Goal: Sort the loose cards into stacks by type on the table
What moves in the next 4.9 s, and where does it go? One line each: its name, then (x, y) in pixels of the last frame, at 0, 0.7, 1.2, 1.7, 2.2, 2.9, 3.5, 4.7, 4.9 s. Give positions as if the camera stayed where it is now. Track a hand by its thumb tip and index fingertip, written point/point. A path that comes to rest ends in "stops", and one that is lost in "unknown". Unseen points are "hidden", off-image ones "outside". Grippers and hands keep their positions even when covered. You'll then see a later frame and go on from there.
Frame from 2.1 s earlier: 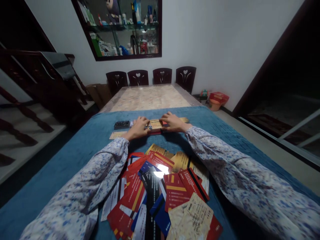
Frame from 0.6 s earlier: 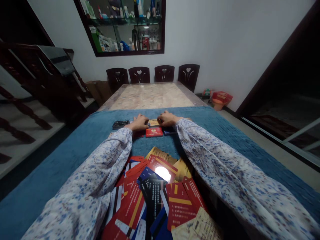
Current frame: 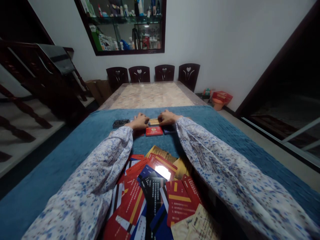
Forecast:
pile of loose cards: (158, 199) (158, 199) (158, 199) (158, 199) (158, 199) (158, 199) (160, 190) (159, 191) (159, 187)
left hand: (147, 127)/(149, 124) (147, 125)/(151, 120) (154, 134)/(157, 129) (155, 150)/(158, 147) (155, 161)/(158, 159) (156, 170)/(160, 167) (162, 200)/(171, 185) outside outside
right hand: (160, 125)/(159, 123) (161, 121)/(159, 118) (169, 128)/(167, 129) (176, 145)/(176, 146) (180, 159)/(180, 159) (181, 164)/(182, 163) (189, 209)/(175, 182) outside/(170, 230) outside/(172, 216)

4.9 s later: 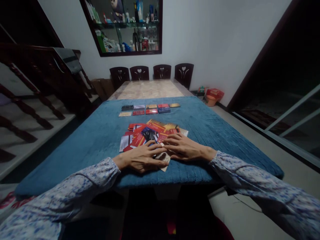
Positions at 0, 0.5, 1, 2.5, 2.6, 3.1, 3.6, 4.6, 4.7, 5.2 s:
pile of loose cards: (154, 141) (153, 139) (156, 137) (155, 132) (155, 132) (155, 131) (153, 131) stops
beige paper ticket: (175, 152) (175, 152) (175, 152) (175, 152) (175, 152) (175, 152) (172, 144) (168, 130) (168, 129) (170, 128)
left hand: (156, 168)/(168, 167) (160, 150)/(168, 148) (165, 136)/(166, 134) (128, 148)/(133, 148) (124, 146)/(129, 146) (120, 138)/(124, 137) (149, 144)/(153, 129) (165, 134)/(161, 128) (166, 134)/(162, 128) (165, 130)/(163, 126)
right hand: (169, 158)/(160, 149) (170, 141)/(164, 132) (170, 131)/(167, 125) (138, 152)/(138, 143) (135, 150)/(136, 141) (128, 145)/(130, 136) (161, 147)/(154, 129) (171, 137)/(167, 129) (171, 137)/(168, 129) (178, 124)/(175, 123)

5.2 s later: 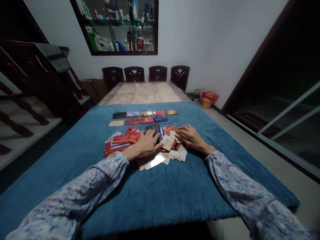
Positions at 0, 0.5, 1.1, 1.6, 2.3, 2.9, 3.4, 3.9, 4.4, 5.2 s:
beige paper ticket: (168, 142) (177, 137) (182, 138) (181, 139) (179, 137) (179, 134) (178, 134) (177, 132) (176, 129) (171, 131)
left hand: (163, 144)/(160, 137) (173, 141)/(172, 137) (180, 146)/(179, 141) (180, 146)/(175, 144) (176, 140)/(172, 143) (170, 134)/(170, 137) (169, 133)/(170, 136) (166, 135)/(175, 131) (165, 131)/(171, 126) (162, 134)/(167, 128)
right hand: (177, 136)/(174, 134) (184, 134)/(179, 133) (185, 142)/(180, 137) (183, 144)/(179, 138) (182, 141)/(179, 138) (184, 136)/(181, 137) (185, 136)/(183, 138) (183, 134)/(179, 131) (181, 134)/(178, 126) (177, 134)/(175, 126)

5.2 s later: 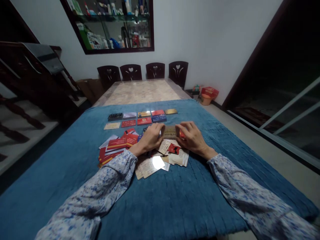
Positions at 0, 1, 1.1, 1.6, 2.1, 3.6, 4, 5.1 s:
beige paper ticket: (170, 132) (152, 133) (148, 133) (130, 132) (115, 129) (111, 127) stops
left hand: (161, 136)/(165, 129) (146, 140)/(149, 132) (142, 140)/(146, 132) (125, 138)/(130, 131) (112, 135)/(116, 128) (107, 132)/(112, 128) (107, 131)/(112, 129) (107, 137)/(111, 133)
right hand: (177, 135)/(174, 126) (161, 138)/(157, 130) (158, 138)/(154, 130) (140, 136)/(138, 131) (127, 132)/(126, 129) (120, 131)/(121, 127) (120, 130)/(121, 127) (122, 133)/(120, 129)

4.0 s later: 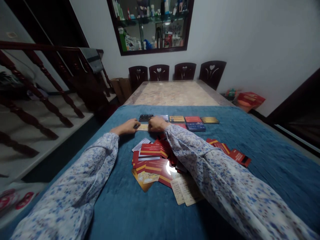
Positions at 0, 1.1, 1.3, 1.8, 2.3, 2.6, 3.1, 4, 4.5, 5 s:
red card with gold stripe: (150, 149) (150, 149) (150, 149) (150, 150) (150, 151) (150, 151) (150, 148) (150, 144) (149, 142) (150, 140)
left hand: (137, 130)/(141, 128) (137, 136)/(141, 132) (140, 142)/(145, 137) (145, 155)/(149, 149) (145, 155)/(148, 150) (144, 154)/(148, 152) (141, 147)/(147, 146) (141, 145)/(146, 140) (139, 144)/(145, 138) (141, 143)/(144, 137)
right hand: (149, 131)/(150, 127) (153, 134)/(151, 130) (154, 141)/(151, 136) (155, 157)/(156, 149) (156, 156)/(156, 151) (156, 153)/(158, 153) (157, 142)/(156, 144) (160, 142)/(154, 138) (158, 143)/(152, 134) (159, 138)/(154, 133)

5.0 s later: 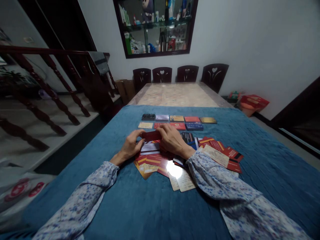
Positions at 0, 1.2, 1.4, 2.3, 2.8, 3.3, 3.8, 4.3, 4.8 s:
red card with gold stripe: (151, 135) (161, 131) (167, 130) (184, 120) (190, 116) stops
left hand: (143, 138)/(146, 133) (154, 138)/(157, 128) (160, 137)/(164, 127) (177, 124)/(180, 119) (183, 120)/(184, 118) (185, 119)/(185, 118) stops
right hand: (160, 134)/(155, 130) (167, 137)/(165, 129) (175, 134)/(172, 129) (193, 124)/(190, 121) (198, 119)/(194, 118) (198, 120)/(195, 117) (197, 121)/(195, 120) (198, 121)/(192, 118) (198, 121)/(191, 118)

